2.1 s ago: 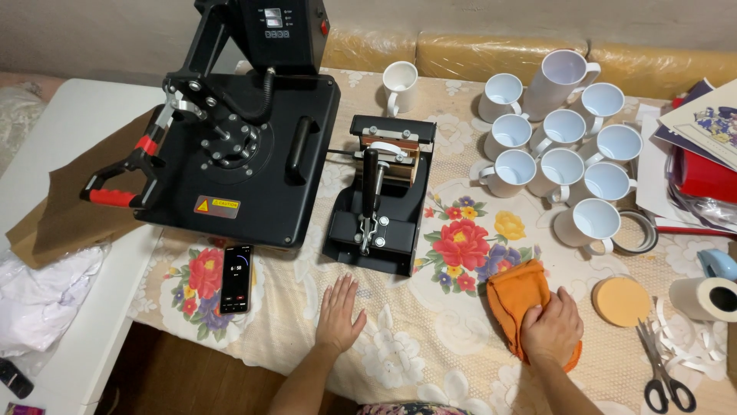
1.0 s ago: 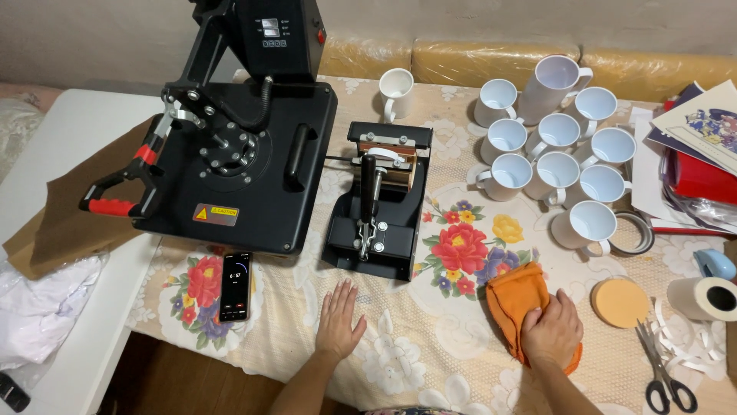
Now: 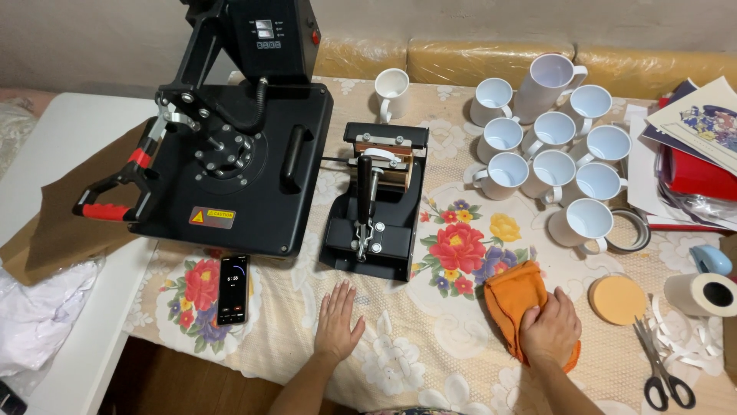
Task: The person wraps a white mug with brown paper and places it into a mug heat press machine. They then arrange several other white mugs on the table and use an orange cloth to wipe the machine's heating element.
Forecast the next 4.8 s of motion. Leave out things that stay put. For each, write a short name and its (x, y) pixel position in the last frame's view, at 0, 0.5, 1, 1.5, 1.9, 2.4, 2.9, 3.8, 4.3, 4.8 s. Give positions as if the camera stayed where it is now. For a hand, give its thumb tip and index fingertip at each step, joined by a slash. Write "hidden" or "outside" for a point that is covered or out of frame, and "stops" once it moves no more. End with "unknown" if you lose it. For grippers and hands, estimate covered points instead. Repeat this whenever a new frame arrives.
left hand: (363, 316)/(354, 286) (363, 316)/(354, 286) (363, 315)/(354, 286) (363, 313)/(355, 287) (374, 222)/(361, 212) (383, 147)/(385, 152) (370, 151)/(376, 159) stops

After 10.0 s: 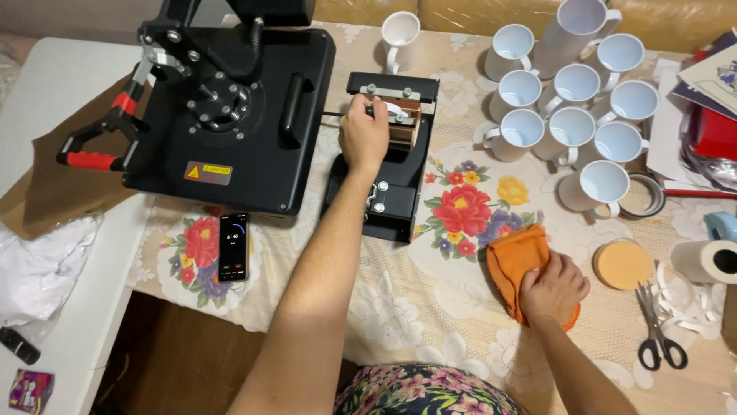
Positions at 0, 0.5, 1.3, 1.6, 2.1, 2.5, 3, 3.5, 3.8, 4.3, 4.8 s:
orange cloth: (526, 273) (528, 272) (574, 301) (581, 315) (579, 341) (584, 316) (569, 389) (481, 326) (500, 290) (446, 286) (471, 354)
left hand: (376, 99)/(373, 115) (374, 99)/(371, 114) (540, 288)/(526, 244) (525, 288)/(550, 274) (516, 301)/(534, 282) (459, 297)/(466, 283) (420, 265)/(422, 271) (321, 191)/(336, 187) (290, 203)/(300, 196) (278, 226)/(288, 223) (442, 344)/(476, 295)
right hand: (535, 271)/(554, 250) (534, 269)/(557, 250) (570, 304)/(572, 289) (554, 306)/(586, 261) (577, 291)/(585, 276) (612, 306)/(626, 288) (650, 392)/(671, 385) (592, 328)/(597, 293) (648, 316)/(624, 290) (577, 294)/(605, 306) (482, 299)/(476, 285)

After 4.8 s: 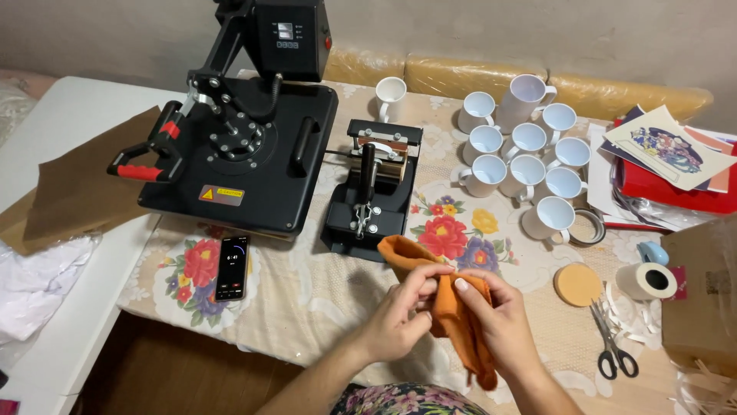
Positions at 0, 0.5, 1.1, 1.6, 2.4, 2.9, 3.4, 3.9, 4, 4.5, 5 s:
orange cloth: (451, 305) (452, 322) (495, 299) (472, 332) (452, 309) (461, 292) (448, 295) (458, 286) (459, 288) (454, 289) (448, 275)
left hand: (428, 314)/(454, 273) (450, 291)/(444, 288) (433, 319)/(428, 305) (414, 275)/(416, 254) (425, 309)/(415, 298) (462, 318)/(455, 298) (423, 302)/(415, 282) (335, 292)/(337, 285) (331, 272)/(330, 264) (384, 146)/(370, 133) (380, 144)/(378, 148)
right hand: (459, 287)/(454, 277) (467, 302)/(447, 289) (558, 291)/(547, 278) (535, 294)/(527, 289) (481, 311)/(508, 290) (469, 292)/(465, 282) (466, 294)/(474, 269) (447, 272)/(461, 254) (459, 264)/(468, 244) (461, 259)/(465, 247) (454, 253)/(462, 238)

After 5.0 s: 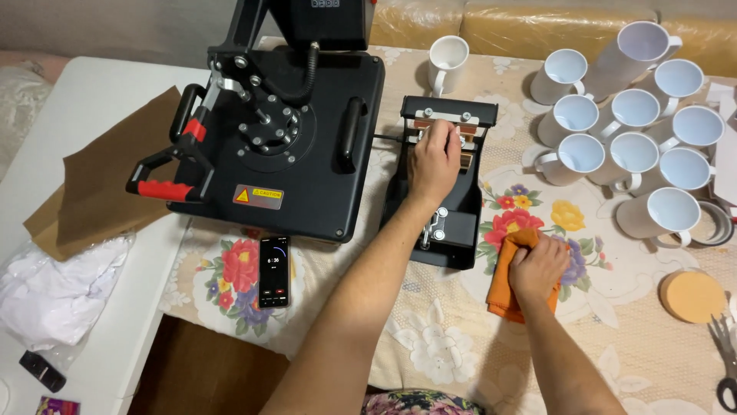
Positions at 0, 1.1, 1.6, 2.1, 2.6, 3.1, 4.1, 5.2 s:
black smartphone: (274, 271) (274, 271) (274, 271) (272, 267) (273, 243) (271, 254) stops
left hand: (455, 133)/(451, 139) (457, 134)/(450, 141) (333, 303)/(309, 294) (292, 283)/(253, 276) (284, 260)/(250, 243) (449, 195)/(435, 186) (446, 128)/(446, 150) (447, 127)/(445, 152)

